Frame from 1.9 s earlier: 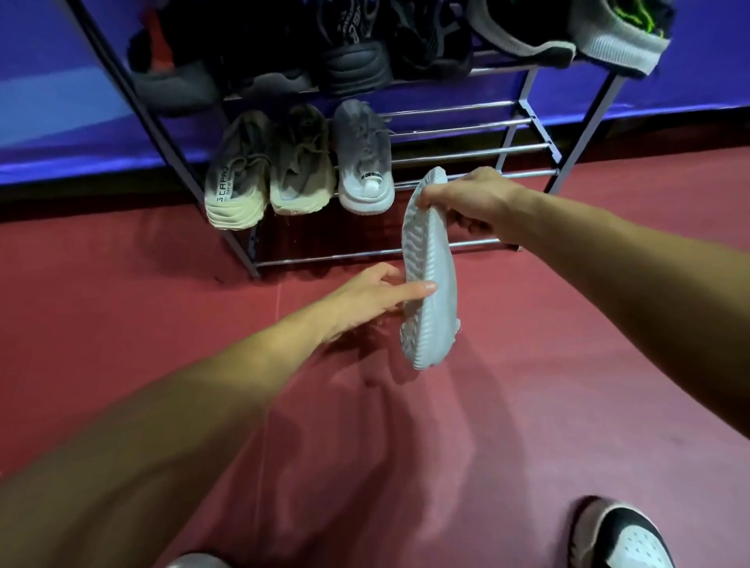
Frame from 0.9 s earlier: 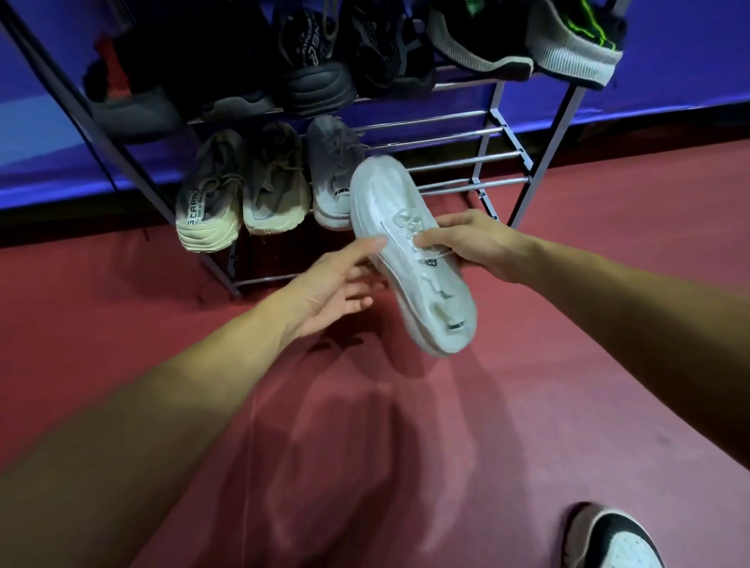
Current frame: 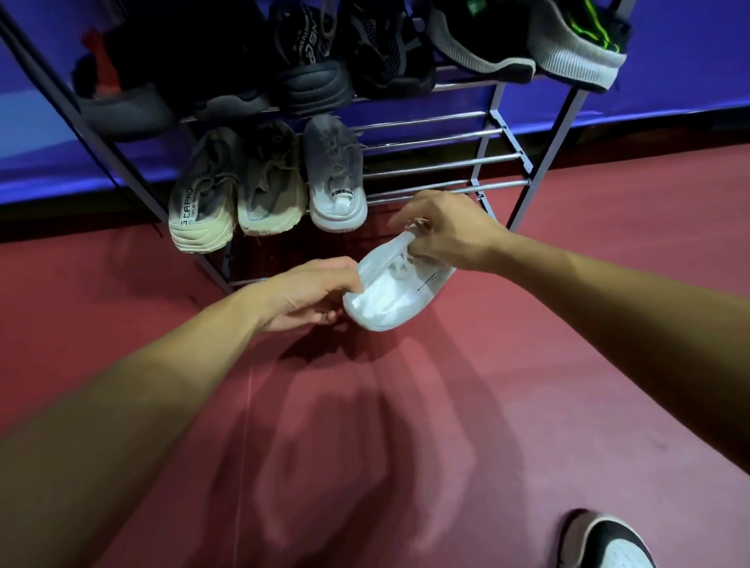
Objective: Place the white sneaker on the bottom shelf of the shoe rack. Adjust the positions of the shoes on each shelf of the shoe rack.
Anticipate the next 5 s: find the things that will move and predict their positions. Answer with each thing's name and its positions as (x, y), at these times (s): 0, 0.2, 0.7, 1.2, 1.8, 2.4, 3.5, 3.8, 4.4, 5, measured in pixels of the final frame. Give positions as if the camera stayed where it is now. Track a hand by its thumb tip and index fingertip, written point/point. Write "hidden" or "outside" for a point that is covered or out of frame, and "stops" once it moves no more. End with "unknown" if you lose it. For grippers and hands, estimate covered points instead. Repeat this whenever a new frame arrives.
white lace-up sneaker with white sole: (402, 275) (400, 253) (411, 169) (396, 154) (393, 140) (322, 18) stops
left hand: (362, 293)/(369, 284) (359, 298)/(366, 284) (396, 224)/(398, 221) (408, 207)/(403, 213) (400, 206)/(402, 219) (358, 54)/(372, 81) outside outside outside outside
right hand: (414, 245)/(390, 229) (448, 207)/(436, 196) (427, 224)/(427, 236) (416, 209)/(419, 204) (410, 204)/(411, 212) (391, 113)/(393, 126) outside outside outside outside

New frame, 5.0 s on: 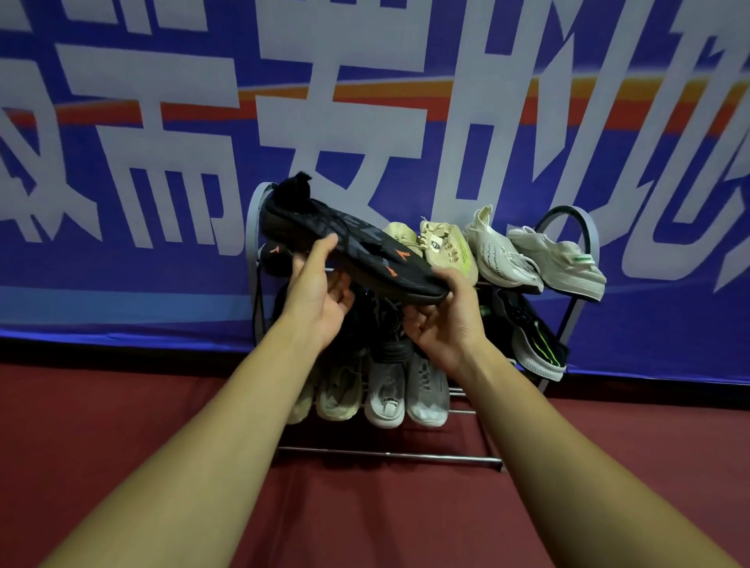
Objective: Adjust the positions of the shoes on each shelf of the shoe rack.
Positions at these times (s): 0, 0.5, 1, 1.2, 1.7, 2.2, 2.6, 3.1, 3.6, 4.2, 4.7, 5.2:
black sneaker with orange marks: (352, 246) (364, 236) (357, 232) (339, 223) (345, 241) (339, 243) stops
beige sneaker with lime patch: (402, 237) (402, 237) (402, 237) (402, 237) (402, 237) (400, 258) (406, 245) (425, 261) (405, 252) (397, 244) (418, 246) (394, 247)
left hand: (338, 235)/(327, 234) (371, 264)/(368, 245) (356, 261)/(356, 267) (343, 267)/(342, 264) (345, 259)/(341, 270) (388, 270)/(385, 280) (390, 274)/(393, 272) (335, 253)/(363, 266) (379, 252)/(373, 255) (386, 239)/(376, 245) (426, 269)/(420, 275) (404, 271)/(399, 276)
right hand: (427, 270)/(417, 285) (391, 265)/(391, 268) (354, 273)/(363, 268) (343, 271)/(344, 266) (365, 274)/(358, 286) (400, 273)/(397, 283) (412, 266)/(408, 274) (446, 263)/(439, 275) (427, 261)/(418, 279) (466, 273)/(460, 279) (435, 282)/(439, 280) (404, 275)/(404, 275)

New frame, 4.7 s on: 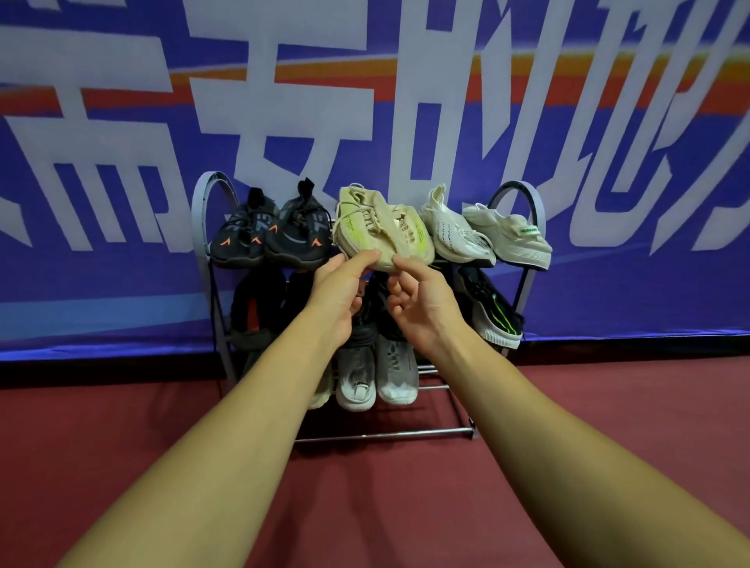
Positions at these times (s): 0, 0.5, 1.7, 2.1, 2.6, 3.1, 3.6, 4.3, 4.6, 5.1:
beige sneaker with lime patch: (368, 227) (347, 230) stops
white knit sneaker with green heel tab: (510, 235) (510, 235) (510, 235) (510, 235) (509, 236) (513, 230) (434, 229) (409, 239) (430, 246) (463, 230)
left hand: (380, 251)/(375, 257) (359, 255)/(355, 260) (436, 273)/(431, 281) (500, 261)/(493, 275) (507, 264)/(500, 278) (478, 266)/(473, 280) (431, 226)/(438, 251) (400, 223)/(413, 246) (365, 233)/(389, 253) (447, 257)/(453, 254)
right hand: (390, 262)/(394, 260) (360, 258)/(361, 258) (467, 266)/(470, 279) (527, 258)/(520, 280) (533, 248)/(518, 261) (534, 252)/(529, 260) (491, 261)/(489, 271) (488, 244)/(474, 260) (524, 237)/(518, 256) (473, 238)/(474, 246)

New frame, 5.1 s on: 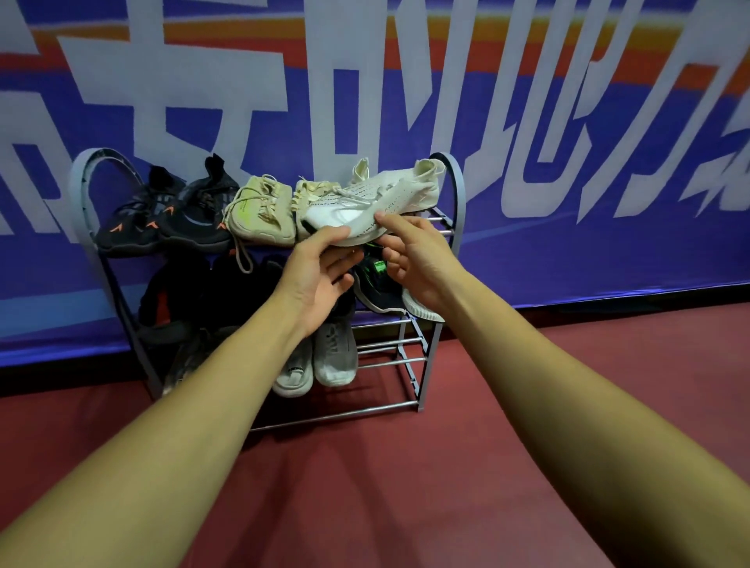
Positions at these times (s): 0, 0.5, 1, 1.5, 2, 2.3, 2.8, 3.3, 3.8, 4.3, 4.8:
white knit sneaker with green heel tab: (375, 204) (396, 204) (423, 197) (429, 196) (425, 205) (421, 198) stops
black sneaker with red heel tab: (171, 302) (171, 302) (171, 302) (171, 302) (171, 302) (171, 302) (171, 302) (171, 302) (161, 309) (161, 303) (209, 314)
left hand: (350, 233)/(357, 230) (368, 229)/(373, 228) (411, 224)/(418, 238) (398, 235)/(395, 237) (390, 226)/(391, 231) (381, 252)/(381, 251) (284, 304)/(288, 304) (180, 308)/(192, 335) (164, 321)/(170, 327) (166, 317)/(168, 322) (163, 344)/(165, 346)
right hand: (377, 212)/(385, 221) (415, 210)/(409, 218) (440, 232)/(441, 233) (448, 223)/(445, 225) (446, 222)/(437, 233) (446, 228)/(439, 243) (337, 279)/(334, 289) (216, 320)/(212, 331) (225, 324)/(217, 329) (220, 325)/(212, 327) (250, 305)/(246, 312)

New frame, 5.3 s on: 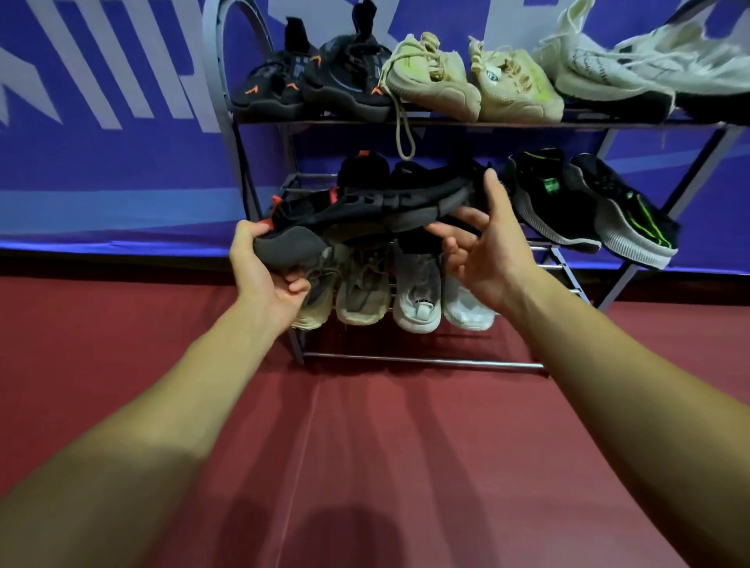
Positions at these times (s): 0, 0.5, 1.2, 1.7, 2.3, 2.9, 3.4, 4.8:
black sneaker with red heel tab: (366, 218) (366, 209) (340, 209) (297, 200) (286, 198) (288, 195) (291, 202) (303, 205)
black sneaker with red heel tab: (363, 171) (363, 171) (363, 171) (363, 171) (363, 171) (353, 193) (350, 191) (411, 182)
black sneaker with white mesh pattern: (412, 176) (412, 176) (412, 176) (412, 176) (412, 176) (412, 176) (412, 176) (431, 206)
left hand: (276, 230)/(289, 240) (336, 204)/(339, 215) (315, 194)/(325, 206) (282, 207)/(297, 221) (286, 226)/(279, 229) (285, 226)/(271, 229) (283, 229)/(273, 232) (441, 217)/(441, 232)
right hand: (486, 173)/(440, 206) (429, 228)/(419, 227) (381, 241)/(390, 248) (304, 234)/(320, 236) (310, 227)/(297, 249) (354, 232)/(354, 231) (361, 222)/(355, 225) (446, 224)/(446, 242)

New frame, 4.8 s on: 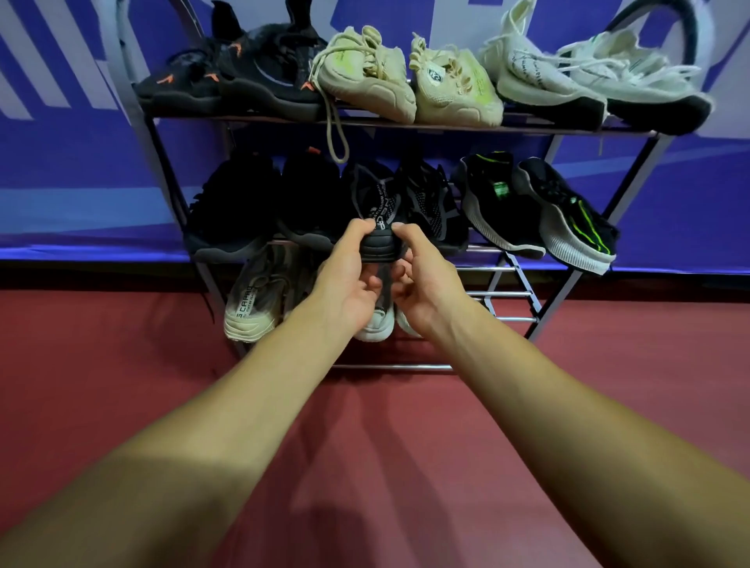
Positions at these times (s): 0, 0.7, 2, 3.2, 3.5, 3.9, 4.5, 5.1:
left hand: (384, 224)/(384, 238) (368, 235)/(376, 243) (351, 197)/(352, 212) (383, 228)/(377, 233) (387, 232)/(383, 239) (406, 238)/(405, 263) (568, 265)/(555, 253) (650, 251)/(576, 215)
right hand: (390, 231)/(391, 249) (404, 214)/(406, 238) (458, 214)/(444, 234) (395, 226)/(413, 222) (390, 226)/(411, 219) (420, 239)/(419, 250) (633, 254)/(651, 292) (630, 237)/(616, 244)

